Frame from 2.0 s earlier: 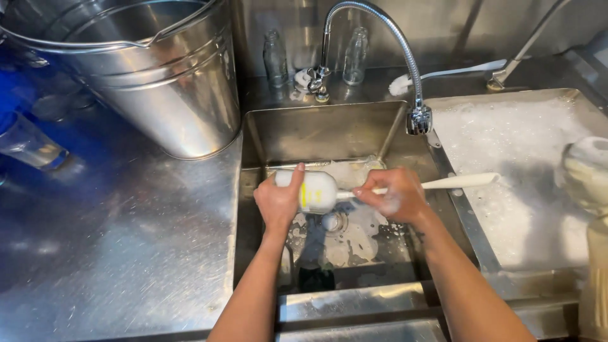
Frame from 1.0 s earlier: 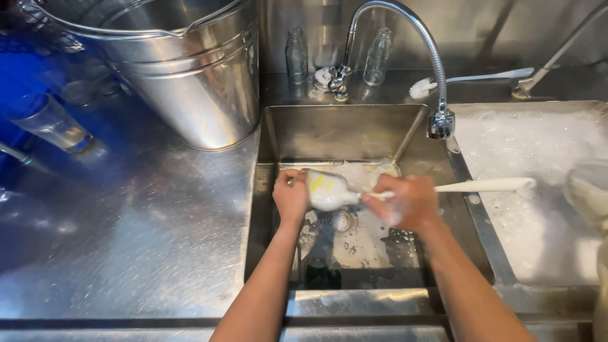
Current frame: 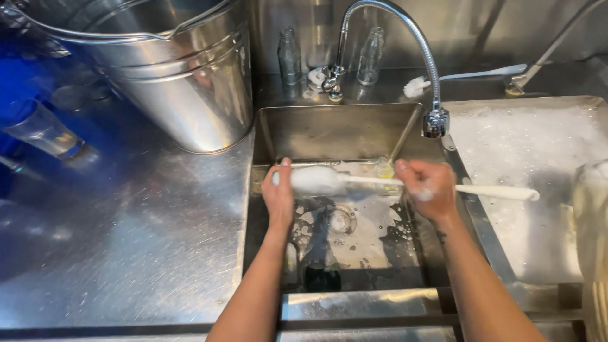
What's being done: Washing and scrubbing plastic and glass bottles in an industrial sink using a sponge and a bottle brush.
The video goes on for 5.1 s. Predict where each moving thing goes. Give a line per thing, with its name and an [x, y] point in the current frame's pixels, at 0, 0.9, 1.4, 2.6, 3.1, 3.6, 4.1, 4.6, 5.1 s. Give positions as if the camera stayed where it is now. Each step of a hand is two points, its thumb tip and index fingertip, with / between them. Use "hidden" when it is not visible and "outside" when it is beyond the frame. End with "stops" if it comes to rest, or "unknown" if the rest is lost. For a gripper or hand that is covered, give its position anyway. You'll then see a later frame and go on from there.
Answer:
flat soapy glass bottle with yellow markings: [312, 181] [317, 191] [317, 191] [319, 180] [319, 189] [316, 196] [320, 187] [307, 192] [298, 185]
long white bottle brush: [416, 184] [402, 194] [407, 189] [400, 198] [403, 199] [398, 212] [403, 202] [403, 194] [411, 188]
left hand: [287, 162]/[292, 176] [296, 162]/[294, 184] [295, 163]/[294, 183] [297, 164]/[297, 159] [302, 171]/[303, 168] [302, 172]/[302, 171] [318, 170]/[299, 167] [287, 164]/[283, 180] [274, 161]/[276, 175]
right hand: [395, 164]/[405, 188] [360, 204]/[368, 197] [364, 206]/[372, 198] [363, 188]/[362, 184] [366, 194]/[363, 192] [365, 214]/[361, 213] [364, 199]/[362, 197] [379, 194]/[379, 195] [378, 185]/[379, 185]

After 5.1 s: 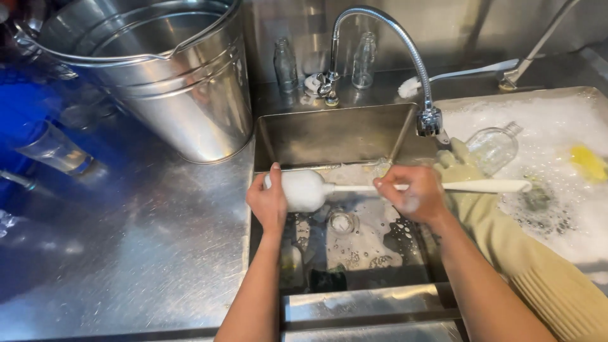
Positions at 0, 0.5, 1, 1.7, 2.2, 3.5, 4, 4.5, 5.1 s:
flat soapy glass bottle with yellow markings: [299, 190] [297, 189] [296, 185] [310, 181] [305, 176] [310, 178] [304, 174] [302, 170] [318, 173]
long white bottle brush: [409, 187] [412, 190] [405, 195] [398, 201] [395, 193] [415, 186] [412, 182] [405, 190] [402, 190]
left hand: [276, 168]/[278, 182] [270, 164]/[277, 175] [284, 169]/[267, 181] [313, 163]/[286, 171] [309, 163]/[282, 169] [302, 162]/[286, 170] [300, 163]/[283, 168] [302, 163]/[277, 162] [315, 168]/[292, 170]
right hand: [377, 186]/[378, 186] [363, 185]/[371, 190] [344, 204]/[354, 200] [345, 211]/[354, 200] [359, 193]/[370, 187] [373, 178]/[378, 177] [382, 181]/[389, 185] [365, 190]/[374, 188] [376, 187]/[370, 178]

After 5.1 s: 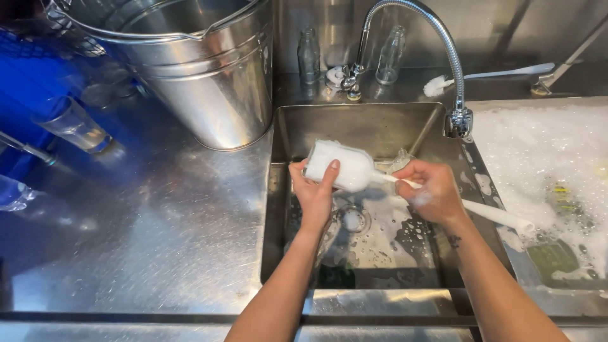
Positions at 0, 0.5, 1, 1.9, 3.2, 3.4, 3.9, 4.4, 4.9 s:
flat soapy glass bottle with yellow markings: [340, 166] [340, 160] [325, 156] [323, 169] [334, 180] [338, 191] [334, 171] [322, 184] [311, 192]
long white bottle brush: [426, 191] [422, 195] [413, 188] [437, 186] [449, 185] [441, 193] [425, 215] [462, 236] [421, 244]
left hand: [337, 161]/[313, 161] [332, 157]/[309, 161] [311, 154]/[295, 155] [309, 157]/[297, 166] [325, 160]/[312, 169] [330, 163]/[312, 169] [338, 159]/[340, 158] [324, 171]/[330, 178] [315, 177]/[318, 185]
right hand: [397, 185]/[393, 176] [391, 182]/[388, 173] [397, 190]/[393, 176] [403, 183]/[407, 186] [405, 183]/[416, 183] [379, 210]/[392, 205] [377, 198]/[375, 198] [406, 223]/[402, 226] [389, 256]/[386, 254]

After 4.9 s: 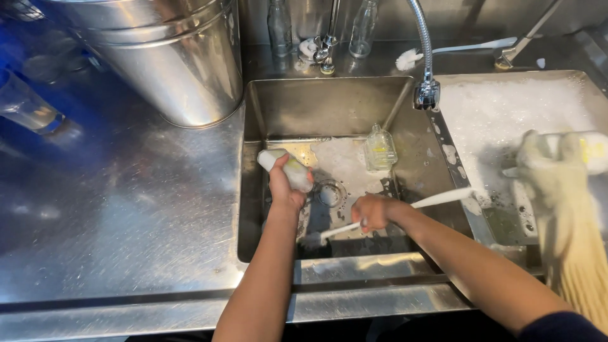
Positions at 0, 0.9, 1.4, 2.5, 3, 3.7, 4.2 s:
flat soapy glass bottle with yellow markings: [286, 169] [313, 147] [330, 152] [324, 151] [322, 142] [347, 174] [341, 160]
long white bottle brush: [391, 214] [355, 244] hidden hidden hidden hidden hidden
yellow and green sponge: [315, 250] [315, 250] [316, 233] [384, 193] [401, 175] [350, 145] [345, 177]
left hand: [289, 154]/[292, 162] [329, 149]/[314, 133] [344, 159]/[339, 141] [356, 175]/[336, 134] [345, 153]/[301, 115] [327, 149]/[346, 152] [317, 147]/[349, 147]
right hand: [363, 226]/[360, 225] [322, 245]/[318, 242] [322, 256]/[314, 251] [328, 193]/[318, 176] [336, 173]/[333, 166] [334, 150]/[330, 132] [331, 183]/[323, 169]

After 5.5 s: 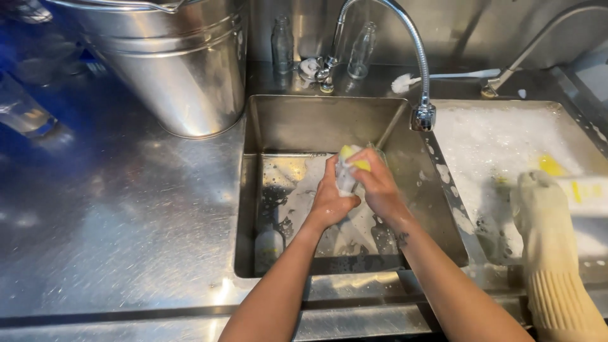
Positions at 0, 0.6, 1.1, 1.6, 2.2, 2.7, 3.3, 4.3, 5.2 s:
flat soapy glass bottle with yellow markings: [346, 176] [328, 177] [316, 164] [321, 161] [323, 171] [318, 172] [347, 184] [341, 187] [327, 178]
yellow and green sponge: [355, 159] [330, 148] [327, 169] [335, 164] [339, 163] [333, 188] [345, 139] [360, 152] [354, 189]
left hand: [360, 201]/[346, 159] [299, 154]/[329, 147] [298, 157]/[330, 152] [292, 154]/[330, 146] [309, 159]/[310, 166] [304, 148]/[310, 152] [356, 186]/[356, 162] [351, 189]/[347, 172] [323, 151]/[310, 155]
right hand: [352, 170]/[346, 162] [324, 162]/[318, 141] [315, 195]/[304, 182] [319, 188]/[312, 183] [334, 176]/[323, 161] [335, 196]/[315, 188] [344, 155]/[331, 137] [349, 145]/[342, 144] [350, 197]/[349, 166]

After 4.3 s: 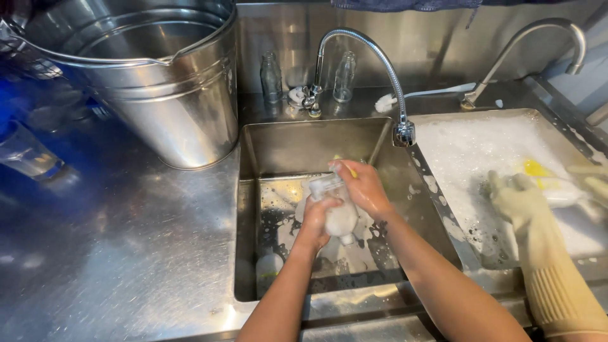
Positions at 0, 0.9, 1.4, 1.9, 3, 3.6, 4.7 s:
flat soapy glass bottle with yellow markings: [334, 204] [320, 197] [311, 193] [318, 186] [334, 201] [340, 196] [348, 188]
yellow and green sponge: [348, 169] [344, 204] [342, 218] [343, 197] [362, 235] [370, 178] [372, 187]
left hand: [343, 205]/[339, 189] [313, 172]/[302, 177] [306, 168]/[288, 178] [319, 167]/[295, 176] [336, 195]/[321, 186] [343, 193]/[310, 186] [344, 192]/[333, 193]
right hand: [336, 164]/[331, 163] [340, 212]/[337, 183] [340, 225]/[335, 202] [338, 208]/[347, 187] [344, 243]/[333, 228] [364, 209]/[359, 160] [387, 165]/[350, 166]

